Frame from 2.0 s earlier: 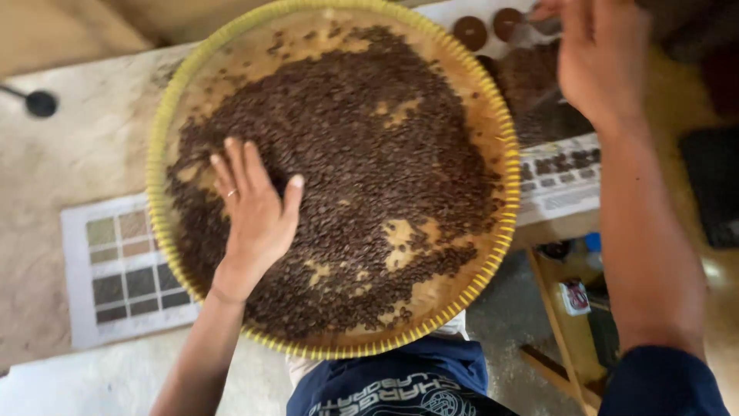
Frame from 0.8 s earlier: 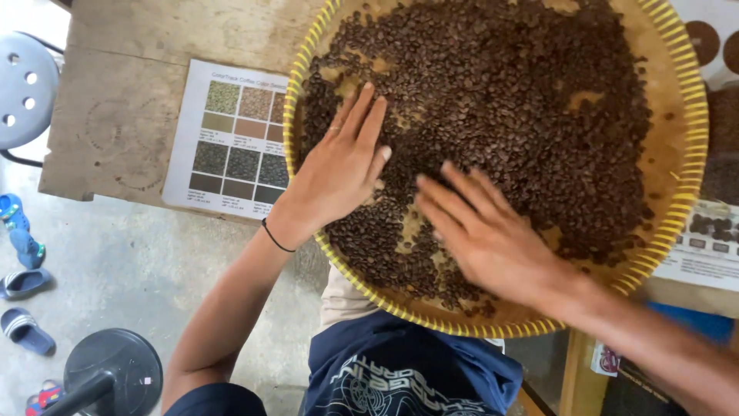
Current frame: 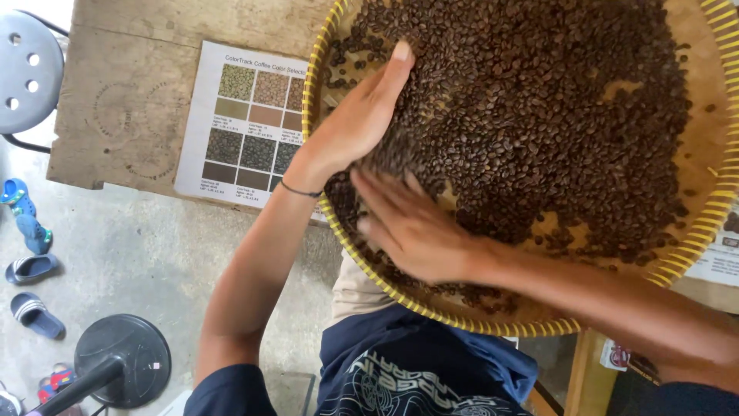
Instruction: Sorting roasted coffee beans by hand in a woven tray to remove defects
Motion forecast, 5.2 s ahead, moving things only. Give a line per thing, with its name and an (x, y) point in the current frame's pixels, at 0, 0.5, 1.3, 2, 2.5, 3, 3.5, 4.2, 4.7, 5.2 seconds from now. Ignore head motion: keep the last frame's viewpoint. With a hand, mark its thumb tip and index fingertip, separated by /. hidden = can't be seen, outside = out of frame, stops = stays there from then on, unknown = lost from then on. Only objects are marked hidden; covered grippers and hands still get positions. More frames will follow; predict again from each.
pile of roasted coffee beans: (520, 127) (546, 130) (517, 128) (523, 121) stops
left hand: (405, 53)/(408, 45) (397, 2)/outside (465, 60)/outside (453, 8)/outside outside outside (431, 35)/(433, 52) (433, 23)/(430, 28) outside outside
right hand: (358, 220)/(352, 173) (402, 87)/(430, 26) (625, 34)/(610, 11) (606, 76)/(600, 71) (593, 83)/(588, 75) (556, 72)/(554, 56) (479, 35)/(470, 22) (473, 40)/(471, 19) (477, 6)/outside (488, 48)/(490, 41)

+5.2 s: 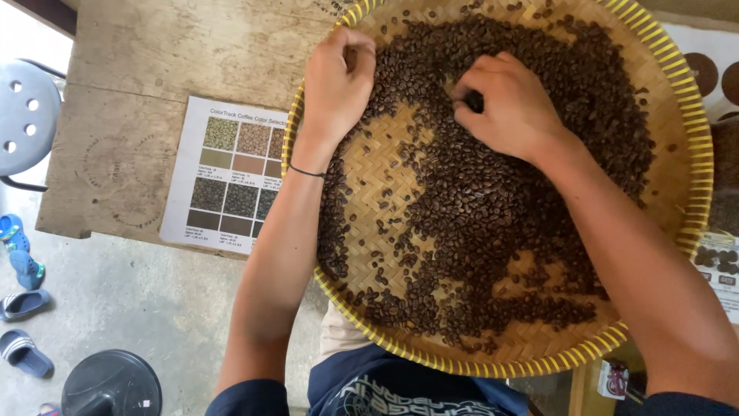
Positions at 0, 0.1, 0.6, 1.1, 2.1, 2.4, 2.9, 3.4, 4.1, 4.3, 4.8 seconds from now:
left hand: (364, 55)/(379, 49) (365, 80)/(383, 74) (391, 109)/(389, 105) (388, 116)/(388, 115) (376, 118)/(382, 115) (354, 115)/(367, 130) (366, 111)/(377, 115) (359, 122)/(377, 115) (367, 75)/(381, 78) (356, 58)/(356, 68) (378, 117)/(378, 114)
right hand: (456, 105)/(458, 98) (475, 102)/(474, 103) (541, 74)/(532, 82) (515, 90)/(506, 92) (398, 115)/(392, 107) (417, 87)/(409, 83) (409, 96)/(404, 89) (396, 101)/(400, 90) (415, 121)/(408, 112) (418, 119)/(408, 115) (422, 112)/(429, 112)

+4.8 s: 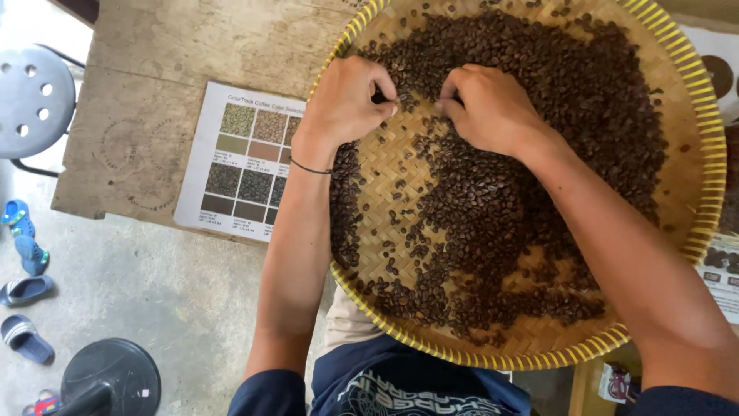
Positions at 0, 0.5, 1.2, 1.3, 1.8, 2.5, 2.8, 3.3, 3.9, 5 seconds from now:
handful of defective coffee beans: hidden hidden hidden hidden hidden (538, 101) (578, 101) hidden hidden hidden
left hand: (396, 108)/(397, 105) (408, 86)/(406, 95) (400, 85)/(408, 101) (389, 116)/(403, 121) (389, 138)/(387, 141) (412, 120)/(405, 130) (474, 102)/(489, 110) (451, 47)/(463, 69) (416, 40)/(441, 34) (474, 82)/(481, 80)
right hand: (439, 104)/(447, 104) (445, 110)/(436, 114) (467, 96)/(459, 93) (494, 70)/(483, 91) (430, 125)/(425, 110) (526, 85)/(530, 85) (573, 83)/(572, 78) (588, 57)/(565, 37) (411, 211)/(412, 147) (527, 89)/(517, 78)

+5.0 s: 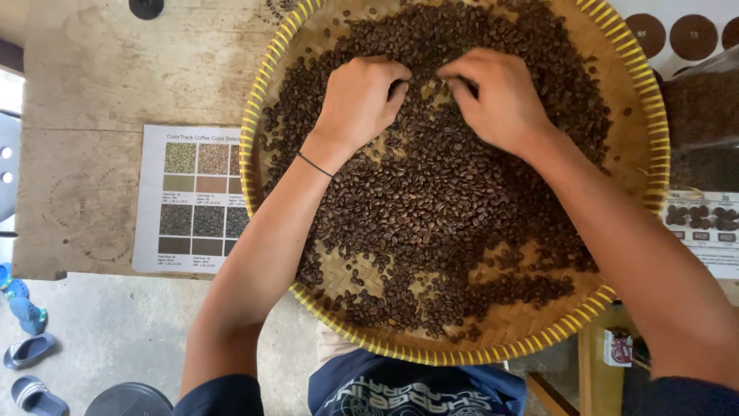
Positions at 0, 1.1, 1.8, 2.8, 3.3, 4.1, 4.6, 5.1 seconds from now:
left hand: (400, 82)/(407, 79) (384, 124)/(399, 126) (392, 110)/(397, 112) (381, 90)/(396, 102) (381, 100)/(407, 102) (375, 69)/(393, 79) (357, 59)/(374, 60) (359, 102)/(362, 98)
right hand: (451, 81)/(440, 71) (453, 91)/(431, 102) (417, 136)/(413, 129) (442, 98)/(446, 107) (456, 93)/(458, 104) (433, 132)/(431, 130) (423, 133)/(419, 128) (461, 78)/(458, 86)

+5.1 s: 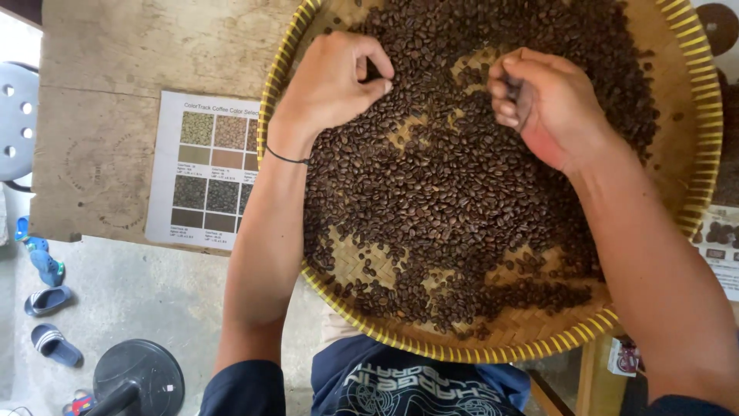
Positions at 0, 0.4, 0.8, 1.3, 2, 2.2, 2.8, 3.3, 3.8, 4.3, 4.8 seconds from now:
left hand: (388, 85)/(392, 81) (392, 86)/(389, 91) (366, 44)/(374, 52) (350, 27)/(368, 39) (355, 28)/(353, 48) (380, 42)/(370, 51) (452, 95)/(449, 92) (456, 98)/(459, 97) (499, 136)/(507, 128) (489, 130)/(490, 129) (483, 153)/(489, 151)
right hand: (503, 67)/(499, 77) (499, 68)/(497, 80) (500, 57)/(485, 87) (427, 121)/(426, 118) (359, 132)/(357, 133) (446, 94)/(447, 119) (628, 28)/(621, 52) (553, 92)/(545, 84) (509, 140)/(507, 127) (512, 130)/(508, 131) (539, 109)/(514, 120)

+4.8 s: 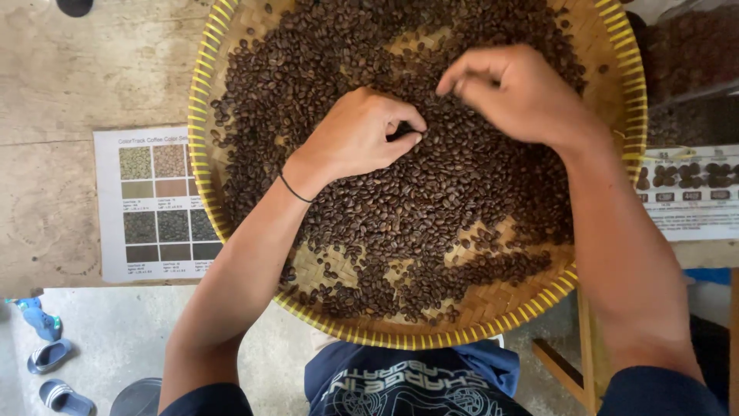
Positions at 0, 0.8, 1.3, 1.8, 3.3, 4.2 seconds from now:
left hand: (418, 136)/(425, 134) (430, 144)/(435, 134) (397, 99)/(407, 108) (362, 74)/(379, 79) (363, 154)/(380, 156) (389, 131)/(388, 124)
right hand: (460, 85)/(439, 99) (452, 122)/(451, 126) (446, 120)/(448, 119) (418, 163)/(414, 154) (406, 172)/(397, 166) (452, 137)/(434, 155)

